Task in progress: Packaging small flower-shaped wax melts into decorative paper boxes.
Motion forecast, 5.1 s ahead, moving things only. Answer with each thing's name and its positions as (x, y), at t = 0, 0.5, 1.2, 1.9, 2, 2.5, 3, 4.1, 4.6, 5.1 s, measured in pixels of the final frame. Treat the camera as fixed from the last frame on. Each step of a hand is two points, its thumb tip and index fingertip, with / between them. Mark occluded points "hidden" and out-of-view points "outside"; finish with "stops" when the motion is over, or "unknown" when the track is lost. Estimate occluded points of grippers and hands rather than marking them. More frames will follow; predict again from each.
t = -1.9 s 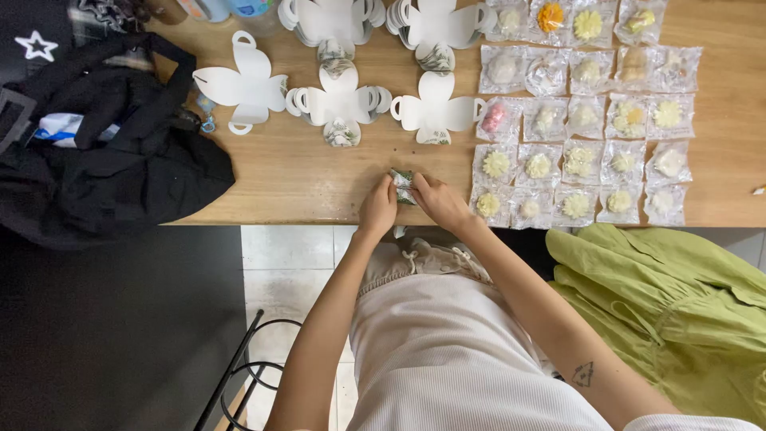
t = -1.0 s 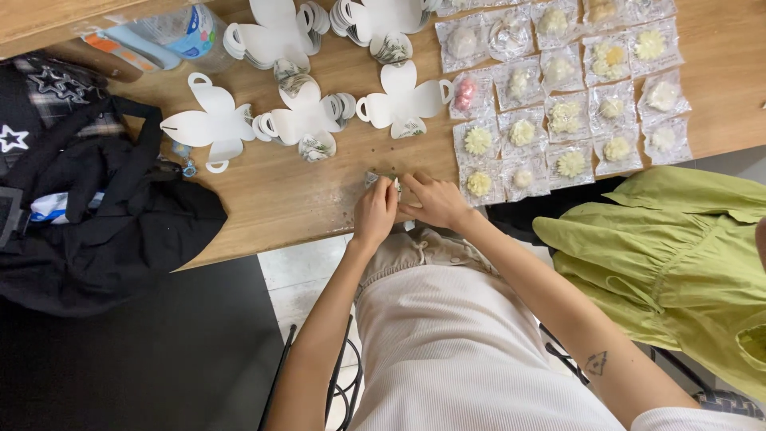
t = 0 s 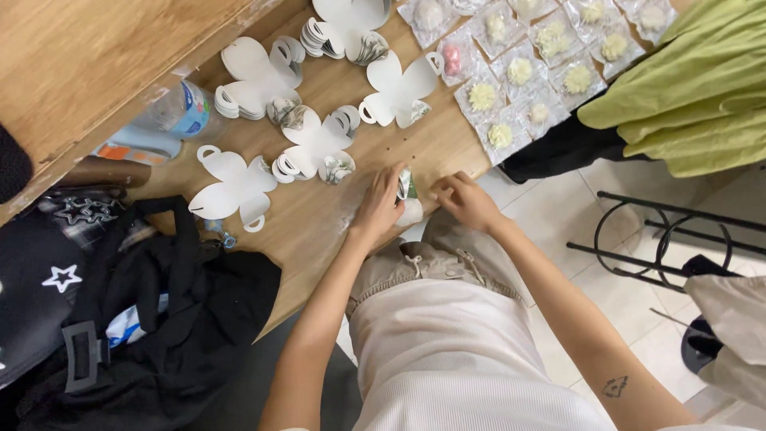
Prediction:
green leaf-print paper box: (406, 192) (387, 196) (398, 196) (396, 198) (397, 199) (398, 199) (395, 200) (402, 197) (408, 209) (408, 209)
wrapped brown-speckled wax melt: hidden hidden hidden hidden hidden (398, 197) (397, 199) (400, 188) (413, 180) (451, 175)
left hand: (402, 200)/(397, 159) (430, 245)/(420, 243) (389, 190)/(385, 192) (398, 200)/(393, 206) (396, 198)/(392, 204) (383, 199)/(382, 192) (398, 234)/(381, 177) (402, 196)/(391, 201) (400, 176)/(407, 175) (445, 183)/(436, 158)
right hand: (440, 199)/(437, 187) (403, 196)/(400, 187) (410, 205)/(405, 197) (413, 209)/(409, 200) (409, 210)/(407, 190) (427, 202)/(427, 184) (435, 202)/(430, 191) (409, 189)/(415, 185) (437, 166)/(438, 167) (482, 151)/(479, 171)

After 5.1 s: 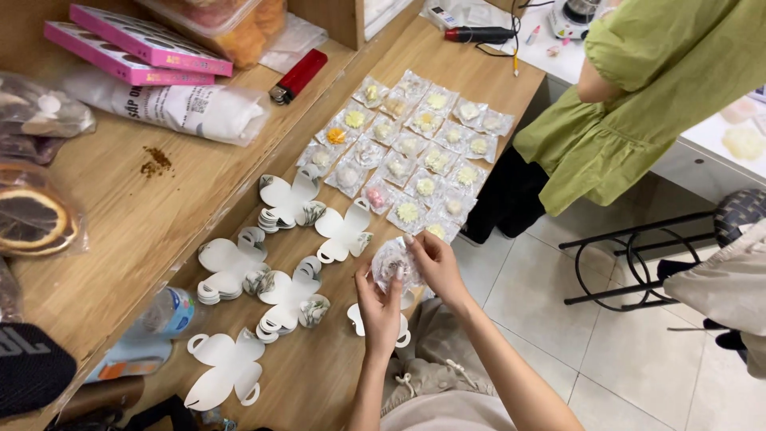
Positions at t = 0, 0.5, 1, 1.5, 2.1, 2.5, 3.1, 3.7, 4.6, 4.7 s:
wrapped brown-speckled wax melt: (394, 266) (409, 267) (400, 269) (385, 276) (409, 222) (417, 190) (395, 95) (386, 90) (374, 78) (374, 78)
left hand: (392, 273)/(378, 258) (393, 261)/(408, 255) (382, 260)/(392, 254) (363, 264)/(367, 273) (383, 235)/(391, 236) (396, 202)/(404, 208) (418, 208)/(414, 217) (433, 246)/(423, 254) (400, 329)/(380, 347) (392, 340)/(370, 362)
right hand: (408, 240)/(414, 255) (426, 243)/(426, 247) (416, 243)/(420, 246) (393, 255)/(394, 251) (407, 205)/(406, 208) (419, 186)/(412, 188) (403, 99)/(399, 99) (386, 91)/(390, 94) (415, 187)/(411, 197) (416, 229)/(412, 233)

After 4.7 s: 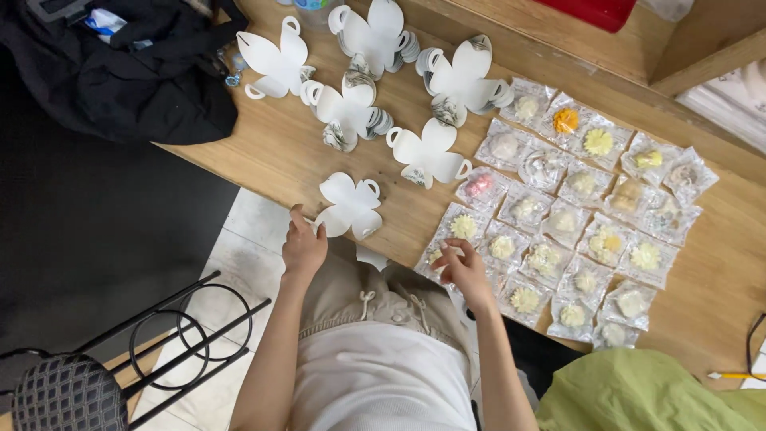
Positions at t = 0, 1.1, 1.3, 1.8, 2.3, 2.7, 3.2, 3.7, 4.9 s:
green leaf-print paper box: (349, 206) (400, 119) (426, 120) (430, 137) (430, 131) (416, 103) stops
left hand: (322, 228)/(299, 207) (370, 130)/(368, 128) (405, 116)/(403, 115) (404, 142)/(410, 120) (408, 142)/(413, 124) (401, 123)/(409, 108) unknown
right hand: (444, 246)/(443, 243) (447, 162)/(460, 162) (463, 158)/(472, 156) (468, 168)/(473, 169) (481, 159)/(488, 159) (472, 154)/(480, 152) unknown

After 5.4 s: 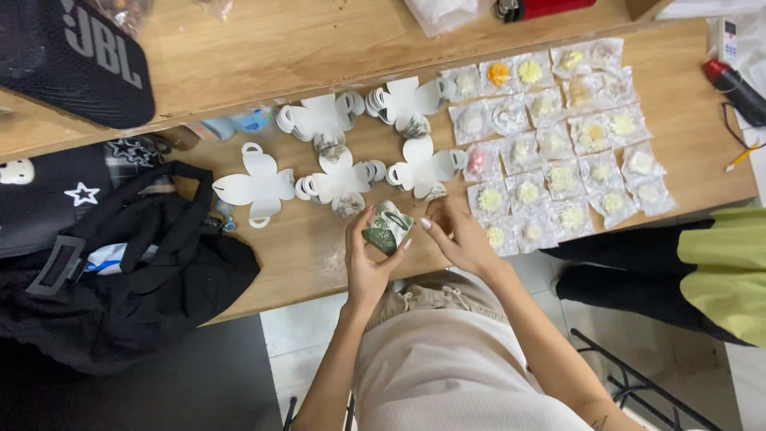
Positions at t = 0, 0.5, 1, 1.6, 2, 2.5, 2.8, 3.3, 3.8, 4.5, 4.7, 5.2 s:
green leaf-print paper box: (388, 227) (400, 252) (406, 242) (408, 242) (409, 243) (407, 237) (418, 243) (403, 226) (404, 223) (397, 238) stops
left hand: (404, 244)/(370, 210) (390, 251)/(372, 250) (395, 237)/(391, 242) (397, 239)/(395, 240) (403, 239)/(400, 239) (413, 246)/(403, 240) (413, 258)/(398, 234) (394, 227)/(378, 204) (393, 238)/(380, 228) (422, 258)/(420, 259) (392, 236)/(390, 240) (396, 237)/(393, 238)
right hand: (425, 223)/(432, 213) (411, 249)/(410, 241) (412, 248)/(420, 240) (417, 248)/(410, 241) (415, 250)/(418, 236) (425, 252)/(428, 242) (437, 258)/(440, 250) (432, 259)/(435, 254) (432, 232)/(435, 225) (410, 238)/(408, 235) (414, 238)/(411, 232) (416, 241)/(417, 237)

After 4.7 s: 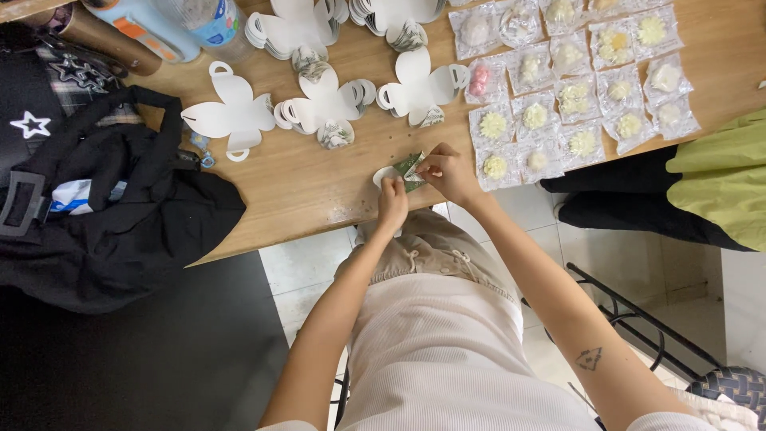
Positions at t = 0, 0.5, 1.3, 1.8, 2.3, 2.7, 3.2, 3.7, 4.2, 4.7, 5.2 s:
wrapped pale speckled wax melt: hidden hidden hidden (411, 173) (410, 178) (411, 177) (429, 193) (444, 156) (421, 163) (434, 185) (472, 175)
left hand: (400, 177)/(398, 181) (403, 176)/(400, 178) (401, 172)/(399, 172) (404, 199)/(401, 152) (406, 212)/(404, 146) (415, 200)/(394, 155) (419, 184)/(419, 171) (421, 141)/(425, 143) (397, 146)/(402, 143) (413, 164)/(417, 158) (420, 162)/(420, 161)
right hand: (422, 176)/(419, 170) (425, 179)/(425, 175) (421, 183)/(430, 165) (460, 180)/(454, 166) (422, 168)/(429, 166) (429, 178)/(431, 175) (447, 189)/(444, 191) (456, 160)/(467, 156) (441, 171)/(453, 145) (453, 175)/(447, 176) (483, 176)/(479, 170)

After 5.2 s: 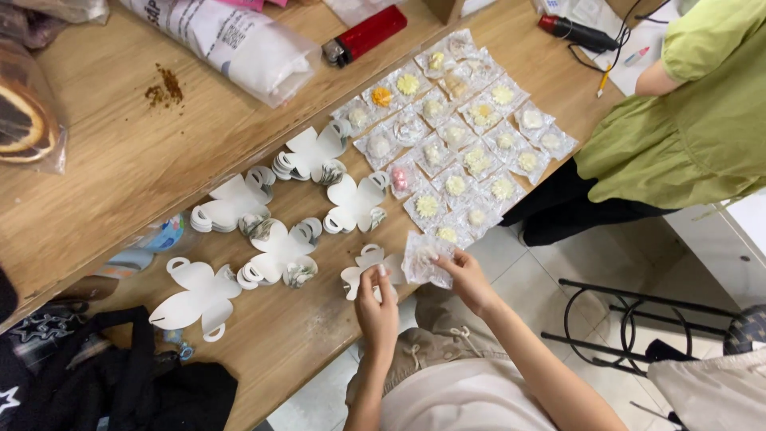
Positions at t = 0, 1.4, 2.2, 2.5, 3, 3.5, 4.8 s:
green leaf-print paper box: (369, 269) (369, 269) (369, 269) (369, 269) (369, 269) (369, 269) (354, 200)
wrapped pale speckled wax melt: (427, 259) (463, 71) hidden hidden (447, 54) hidden hidden
left hand: (382, 272)/(382, 270) (449, 267)/(441, 266) (452, 266)/(443, 264) (459, 258)/(449, 254) (468, 241)/(456, 236) (451, 285)/(444, 288) (341, 222)/(333, 210)
right hand: (436, 256)/(430, 251) (465, 49)/(450, 55) (460, 31)/(449, 35) (465, 41)/(464, 46) (453, 60)/(453, 62) (475, 57)/(480, 53) (378, 185)/(368, 183)

